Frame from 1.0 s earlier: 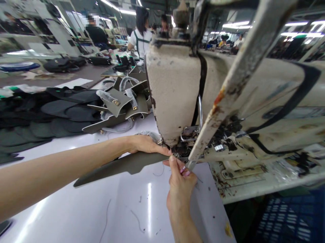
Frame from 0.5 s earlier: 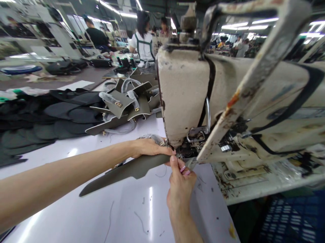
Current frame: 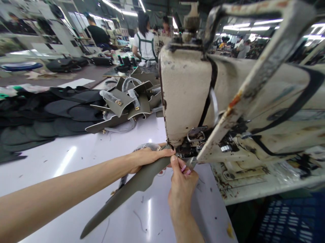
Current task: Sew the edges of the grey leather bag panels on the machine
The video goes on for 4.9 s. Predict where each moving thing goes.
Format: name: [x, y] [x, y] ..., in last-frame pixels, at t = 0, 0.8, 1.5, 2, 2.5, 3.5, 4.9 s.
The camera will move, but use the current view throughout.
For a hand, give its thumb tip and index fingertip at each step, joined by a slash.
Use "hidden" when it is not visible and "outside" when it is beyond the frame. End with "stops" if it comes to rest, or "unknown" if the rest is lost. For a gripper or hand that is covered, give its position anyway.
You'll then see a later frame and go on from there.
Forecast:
grey leather bag panel with wrapped handle: [140, 181] [177, 194] [183, 191] [184, 194] [181, 197] [178, 193] [177, 176]
pink-handled thread snips: [188, 168] [197, 167] [199, 164] [199, 167] [200, 171] [207, 170] [204, 164]
right hand: [173, 156]/[169, 167] [179, 163]/[175, 167] [179, 161]/[178, 164] [179, 171]/[178, 173] [180, 170]/[178, 173] [186, 173]/[185, 180] [184, 159]/[182, 163]

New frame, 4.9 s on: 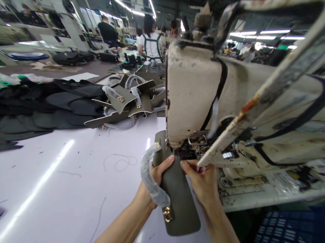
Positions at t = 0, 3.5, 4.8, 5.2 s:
grey leather bag panel with wrapped handle: [173, 179] [159, 168] [163, 164] [164, 165]
pink-handled thread snips: [202, 168] [186, 168] [189, 167] [190, 168]
left hand: [175, 154]/[174, 154] [174, 150]/[175, 148] [173, 152]/[174, 153] [174, 151]/[173, 149]
right hand: [182, 161]/[179, 166] [171, 162]/[171, 178] [174, 159]/[174, 168] [174, 159]/[174, 167]

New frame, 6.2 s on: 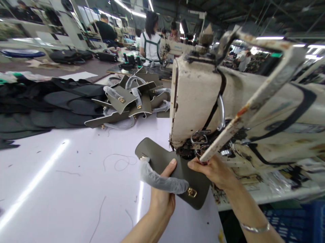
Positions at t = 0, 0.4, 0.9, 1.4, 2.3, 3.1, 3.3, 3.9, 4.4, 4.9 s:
grey leather bag panel with wrapped handle: [172, 171] [170, 167] [169, 165] [168, 161] [165, 153] [162, 141] [161, 141] [159, 138] [152, 145] [145, 170]
pink-handled thread snips: [201, 160] [201, 159] [199, 160] [199, 166] [197, 169] [190, 174] [186, 177] [183, 169] [184, 168] [188, 175]
left hand: [177, 161]/[171, 155] [177, 159]/[171, 154] [177, 156]/[171, 151] [176, 155]/[174, 149] [172, 147]/[174, 143] [170, 137]/[172, 137] [169, 137]/[172, 137] [167, 134]/[170, 134] [158, 138]/[157, 138] [147, 165]/[147, 160]
right hand: [189, 164]/[190, 169] [189, 163]/[192, 166] [187, 163]/[188, 168] [184, 163]/[182, 167] [180, 167]/[193, 181] [174, 165]/[170, 180] [171, 166]/[172, 185] [172, 157]/[166, 168] [173, 156]/[169, 168] [175, 165]/[172, 178]

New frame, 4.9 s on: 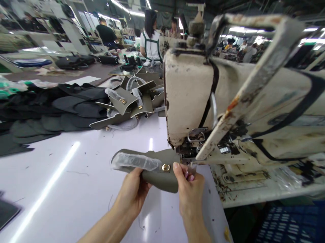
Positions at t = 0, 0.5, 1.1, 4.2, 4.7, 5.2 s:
grey leather bag panel with wrapped handle: [147, 169] [133, 178] [141, 177] [139, 160] [140, 175] [141, 191]
pink-handled thread snips: [190, 172] [196, 169] [194, 170] [185, 168] stops
left hand: [150, 164]/[149, 159] [151, 194]/[142, 227] [168, 174]/[170, 152] unknown
right hand: [176, 163]/[174, 176] [181, 163]/[186, 179] [181, 165]/[183, 179] [175, 156]/[164, 163] unknown

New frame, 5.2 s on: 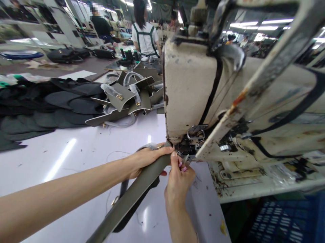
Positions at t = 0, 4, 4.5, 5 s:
grey leather bag panel with wrapped handle: [140, 189] hidden [158, 140] [158, 140]
grey leather bag panel with wrapped handle: hidden outside [179, 223] [143, 196]
pink-handled thread snips: [183, 164] hidden [251, 229] [202, 206]
right hand: [175, 153]/[167, 160] outside [236, 217]/[227, 210] [185, 204]/[184, 197]

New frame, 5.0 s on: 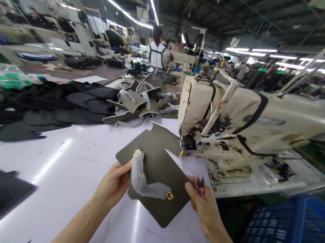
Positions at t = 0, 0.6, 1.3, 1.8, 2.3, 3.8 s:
grey leather bag panel with wrapped handle: [154, 177] [163, 150] [166, 134] [166, 131] [165, 129] [146, 164]
pink-handled thread snips: [200, 187] [195, 173] [191, 160] [190, 157] hidden [194, 164]
left hand: [136, 162]/[137, 157] [162, 153]/[159, 150] [166, 136]/[163, 135] [168, 132]/[164, 129] [168, 131]/[163, 127] [166, 165]/[163, 173]

